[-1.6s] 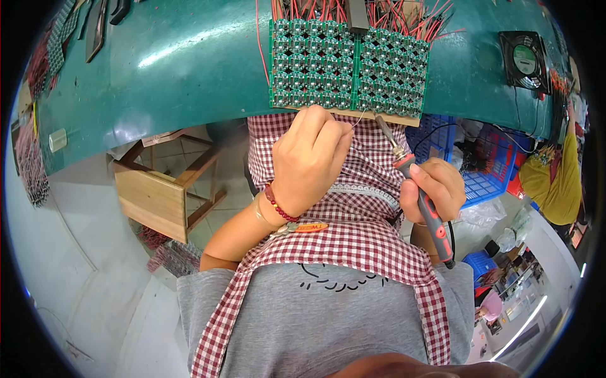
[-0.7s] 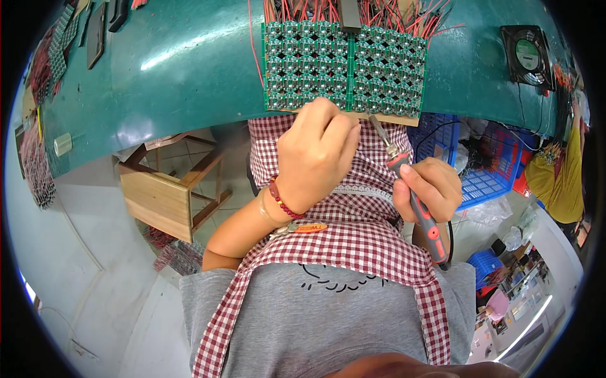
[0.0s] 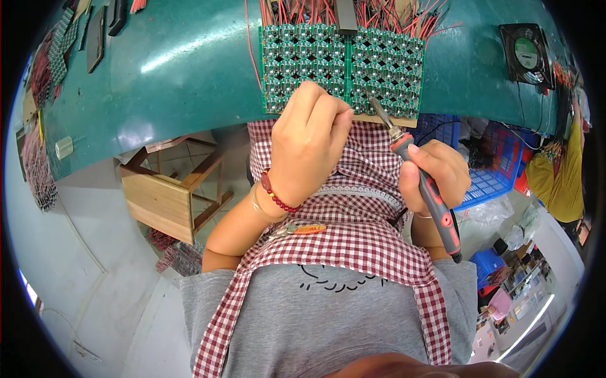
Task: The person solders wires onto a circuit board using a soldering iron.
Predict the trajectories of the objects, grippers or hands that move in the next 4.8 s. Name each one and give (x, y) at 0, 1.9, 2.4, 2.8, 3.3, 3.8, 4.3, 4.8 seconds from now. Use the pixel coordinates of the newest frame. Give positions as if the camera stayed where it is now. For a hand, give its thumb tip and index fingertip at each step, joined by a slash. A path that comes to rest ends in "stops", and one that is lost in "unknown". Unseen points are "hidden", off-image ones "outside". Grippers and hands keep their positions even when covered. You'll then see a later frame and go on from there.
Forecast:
grey and red soldering iron: (418, 170) (425, 157) (427, 160) (427, 161) (438, 161) (425, 160) (433, 143) (429, 144)
thin silver solder wire: (360, 109) (357, 87) (360, 87) (360, 87) (352, 84) (359, 82) (354, 75) hidden
left hand: (343, 112)/(339, 110) (340, 91)/(338, 92) (345, 88)/(343, 90) (349, 91)/(345, 92) (341, 90)/(340, 86) (345, 90)/(343, 89) (336, 77)/(333, 79) unknown
right hand: (406, 160)/(413, 148) (410, 142)/(415, 131) (412, 146)/(417, 133) (412, 147)/(417, 134) (418, 150)/(425, 135) (414, 146)/(420, 134) (416, 128)/(422, 116) (412, 130)/(419, 117)

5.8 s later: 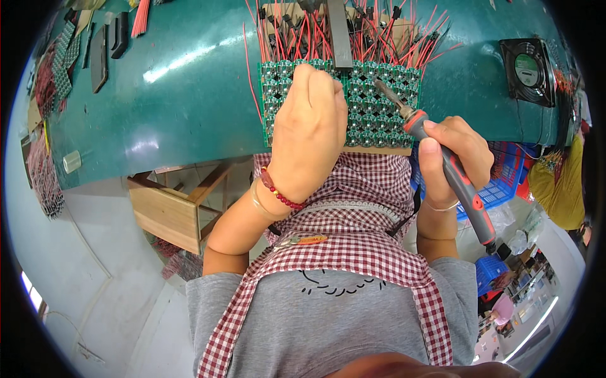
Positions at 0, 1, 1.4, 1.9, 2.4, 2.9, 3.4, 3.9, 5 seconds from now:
grey and red soldering iron: (438, 151) (427, 148) (460, 153) (454, 140) (428, 149) (436, 156) (430, 152) (418, 157) (430, 169)
thin silver solder wire: hidden hidden hidden (389, 140) (346, 93) (342, 97) (350, 95) (352, 96) (354, 98)
left hand: (336, 92)/(331, 85) (348, 86)/(346, 85) (337, 93)/(338, 90) (359, 140)/(351, 143) (334, 106)/(321, 118) (328, 106)/(319, 119) (334, 103)/(325, 116) (337, 106)/(327, 119) (343, 106)/(335, 114)
right hand: (423, 137)/(430, 127) (410, 133)/(413, 122) (433, 143)/(448, 121) (419, 143)/(433, 131) (413, 137)/(414, 121) (418, 141)/(421, 127) (416, 139)/(418, 127) (404, 141)/(403, 127) (415, 151)/(419, 134)

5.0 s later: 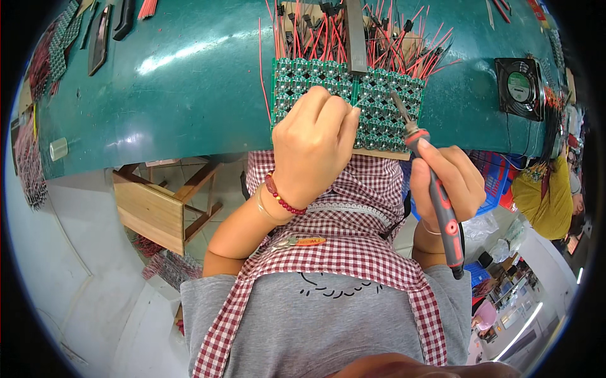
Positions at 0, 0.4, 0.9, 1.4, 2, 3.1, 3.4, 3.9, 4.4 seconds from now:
grey and red soldering iron: (430, 172) (419, 177) (414, 174) (414, 173) (415, 176) (418, 191) (415, 175) stops
thin silver solder wire: (360, 102) (359, 113) (361, 113) (362, 110) (362, 112) (363, 121) (362, 113) (362, 112) (365, 107)
left hand: (348, 110)/(340, 116) (343, 126)/(344, 124) (343, 126)/(344, 125) (345, 123)/(346, 122) (344, 124)/(345, 123) (345, 132)/(349, 129) (342, 127)/(346, 122) (342, 127)/(346, 121) (346, 120)/(349, 117)
right hand: (415, 155)/(422, 139) (406, 163)/(411, 150) (401, 161)/(405, 145) (399, 160)/(404, 144) (401, 163)/(405, 149) (407, 178)/(411, 164) (400, 158)/(405, 144) (401, 157)/(407, 144) (399, 154)/(404, 141)

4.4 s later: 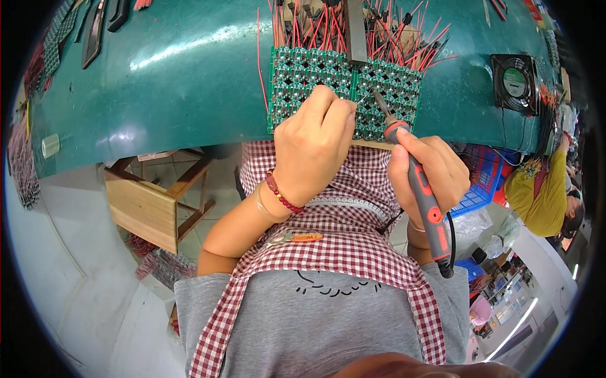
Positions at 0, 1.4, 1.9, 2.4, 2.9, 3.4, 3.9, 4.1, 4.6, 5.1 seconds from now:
grey and red soldering iron: (414, 167) (424, 162) (415, 162) (448, 174) (528, 119) (545, 110) (429, 179) (421, 172) (419, 167) (431, 174)
thin silver solder wire: (363, 99) (357, 98) (358, 98) (366, 99) (359, 107) (350, 115) (342, 124) (348, 124) stops
left hand: (344, 112)/(347, 108) (340, 110)/(343, 106) (338, 111)/(343, 107) (344, 109)/(347, 105) (320, 136)/(316, 140) (311, 134)/(313, 127) (327, 131)/(319, 133) (331, 131)/(321, 132) (331, 132)/(322, 135) (333, 131)/(327, 133)
right hand: (398, 145)/(404, 132) (409, 139)/(415, 125) (401, 139)/(408, 126) (438, 154)/(446, 140) (536, 119)/(533, 116) (551, 104)/(551, 105) (415, 164)/(424, 151) (405, 155)/(411, 140) (404, 149)/(410, 136) (416, 156)/(424, 142)

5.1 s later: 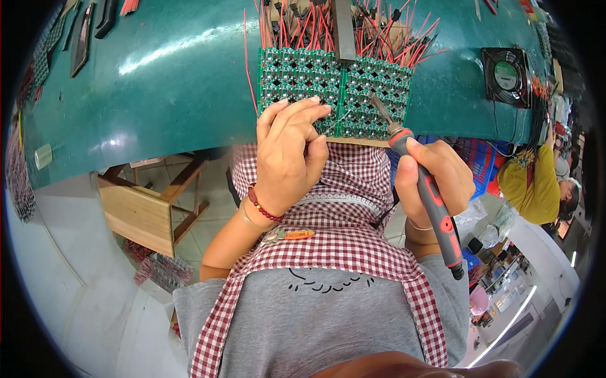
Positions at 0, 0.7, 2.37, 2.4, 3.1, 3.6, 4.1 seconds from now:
grey and red soldering iron: (419, 173) (420, 168) (412, 165) (412, 165) (415, 177) (434, 186) (381, 173)
thin silver solder wire: (337, 123) (341, 113) (350, 99) (350, 99) (350, 105) (355, 127) hidden
left hand: (319, 131)/(313, 133) (321, 126)/(322, 129) (334, 111)/(335, 112) (334, 110)/(334, 112) (335, 115)/(335, 117) (332, 134)/(333, 134) (332, 153)/(326, 155)
right hand: (404, 154)/(411, 141) (401, 149)/(411, 136) (394, 146)/(403, 132) (393, 145)/(403, 131) (398, 155)/(407, 142) (416, 171)/(427, 156) (365, 171)/(373, 156)

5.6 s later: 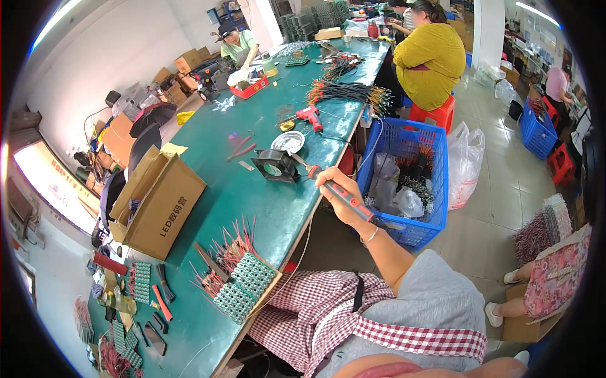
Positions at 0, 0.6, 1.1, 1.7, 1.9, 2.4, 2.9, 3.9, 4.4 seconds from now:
grey and red soldering iron: (333, 187) (328, 192) (295, 270) (293, 261) (290, 271) (295, 285) (292, 292) stops
thin silver solder wire: (301, 255) (303, 255) (297, 286) (262, 298) (256, 299) (262, 304) (264, 307) (269, 303) (269, 303)
left hand: (247, 373)/(243, 370) outside (302, 297)/(296, 294) (259, 312)/(256, 314) (258, 311)/(254, 315) (266, 319)/(261, 322) (269, 322)/(263, 324) (272, 320)/(268, 324) (273, 319)/(268, 323)
right hand: (320, 190)/(317, 186) (315, 196)/(315, 192) (291, 283)/(282, 278) (293, 271)/(286, 258) (287, 276)/(280, 264) (292, 288)/(282, 282) (290, 295)/(279, 288) stops

